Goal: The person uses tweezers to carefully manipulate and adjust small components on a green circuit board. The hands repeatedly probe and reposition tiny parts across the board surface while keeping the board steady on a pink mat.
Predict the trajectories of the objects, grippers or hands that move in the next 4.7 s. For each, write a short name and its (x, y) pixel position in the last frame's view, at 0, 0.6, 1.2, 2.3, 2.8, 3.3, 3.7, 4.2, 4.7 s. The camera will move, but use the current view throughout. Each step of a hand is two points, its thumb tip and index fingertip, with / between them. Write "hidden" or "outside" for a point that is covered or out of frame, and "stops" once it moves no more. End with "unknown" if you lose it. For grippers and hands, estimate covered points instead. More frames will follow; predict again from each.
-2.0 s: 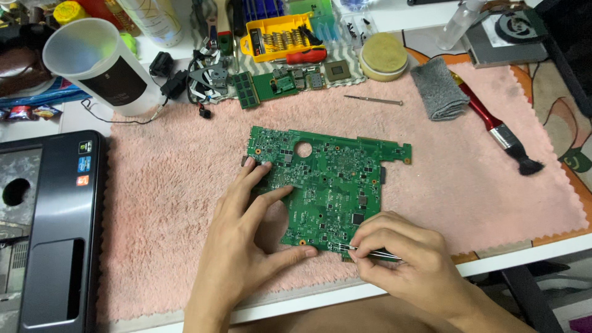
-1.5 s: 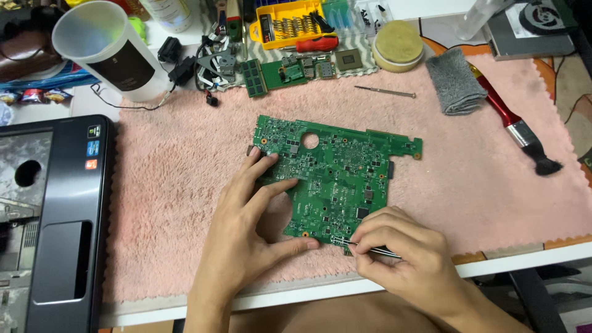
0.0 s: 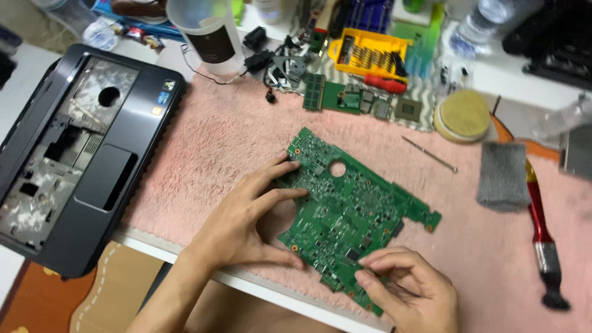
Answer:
green circuit board: (342, 215) (334, 211) (326, 211) (337, 205) (338, 209) (335, 217) (340, 217) stops
metal tweezers: (381, 276) (352, 228) (350, 226) (348, 229) (379, 216) (400, 235) (397, 220) (393, 228) (391, 232)
left hand: (301, 270)/(306, 195) (299, 265)/(302, 182) (300, 263)/(302, 183) (304, 263)/(301, 169) stops
right hand: (361, 277)/(373, 271) (334, 253)/(322, 245) (326, 255)/(317, 255) (346, 241)/(332, 249) (354, 232)/(336, 222) (385, 247)/(387, 234) (388, 228)/(392, 216) (380, 240)/(375, 224) (378, 242)/(373, 235)

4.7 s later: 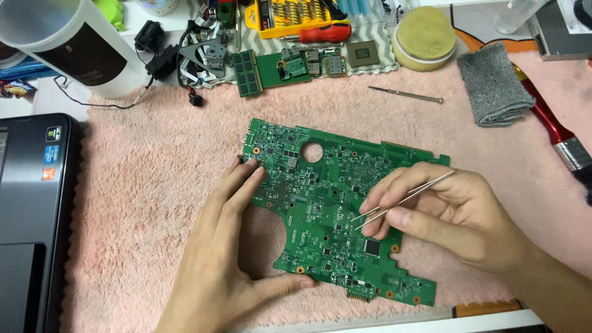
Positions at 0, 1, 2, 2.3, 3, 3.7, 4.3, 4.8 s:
green circuit board: (335, 207) (334, 206) (323, 193) (309, 188) (295, 189) stops
metal tweezers: (403, 199) (490, 144) (530, 117) (478, 104) (406, 220) (394, 245) (394, 244) (393, 249)
left hand: (311, 288)/(259, 172) (313, 286)/(249, 166) (302, 282)/(166, 180) (310, 273)/(144, 200) (288, 274)/(225, 178) (295, 276)/(240, 179) stops
right hand: (393, 217)/(383, 212) (452, 146)/(460, 136) (518, 124)/(519, 109) (462, 108)/(463, 101) (382, 240)/(377, 240) (364, 252)/(364, 247) (368, 251)/(364, 247) (367, 256)/(364, 250)

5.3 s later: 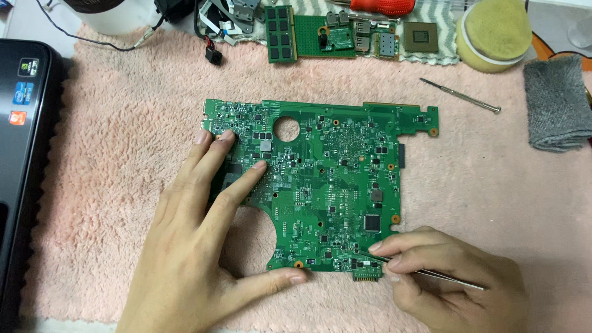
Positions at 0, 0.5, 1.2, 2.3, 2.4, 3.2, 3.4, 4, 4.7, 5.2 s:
metal tweezers: (424, 271) (424, 274) (427, 273) (425, 273) (424, 274) (427, 265) (424, 262) (426, 251) (421, 250) (420, 250)
right hand: (388, 269)/(388, 267) (390, 275)/(389, 268) (391, 271)/(389, 268) (388, 268)/(386, 270) (384, 272)/(385, 271) (388, 254)/(391, 263) (389, 253)/(392, 258) (391, 240)/(390, 250) (379, 240)/(384, 251) (381, 241)/(389, 247)

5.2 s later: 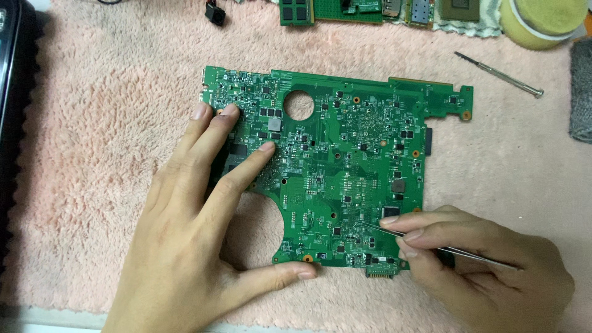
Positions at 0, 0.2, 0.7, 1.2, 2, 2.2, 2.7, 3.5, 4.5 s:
right hand: (398, 235)/(408, 242) (399, 239)/(402, 244) (399, 243)/(405, 247) (399, 247)/(403, 245) (400, 252)/(401, 245) (394, 244)/(398, 246) (392, 244)/(396, 241) (393, 245)/(392, 240) (398, 242)/(404, 248)

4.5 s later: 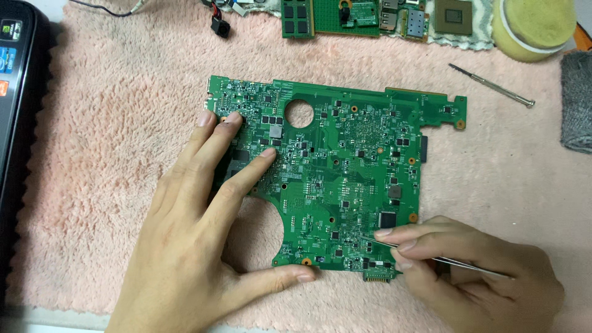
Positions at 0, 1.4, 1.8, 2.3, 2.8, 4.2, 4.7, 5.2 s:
metal tweezers: (440, 259) (434, 269) (433, 270) (429, 271) (433, 273) (435, 261) (432, 259) (430, 264)
right hand: (395, 247)/(400, 252) (394, 264)/(390, 262) (392, 264)/(389, 263) (390, 266)/(386, 261) (393, 265)/(390, 262) (394, 252)/(391, 252) (391, 248)/(390, 250) (391, 256)/(383, 254)

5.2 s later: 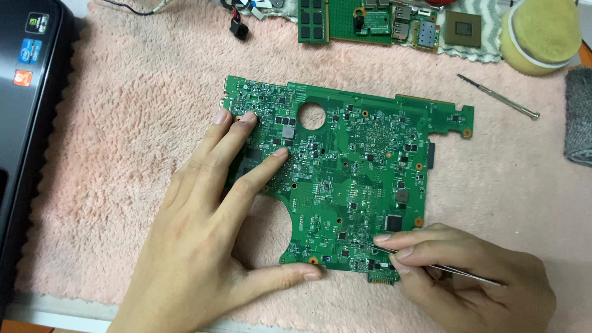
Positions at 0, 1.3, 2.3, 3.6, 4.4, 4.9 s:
right hand: (397, 258)/(390, 256) (399, 267)/(393, 259) (396, 263)/(390, 257) (395, 269)/(388, 259) (403, 278)/(391, 262) (394, 260)/(387, 262)

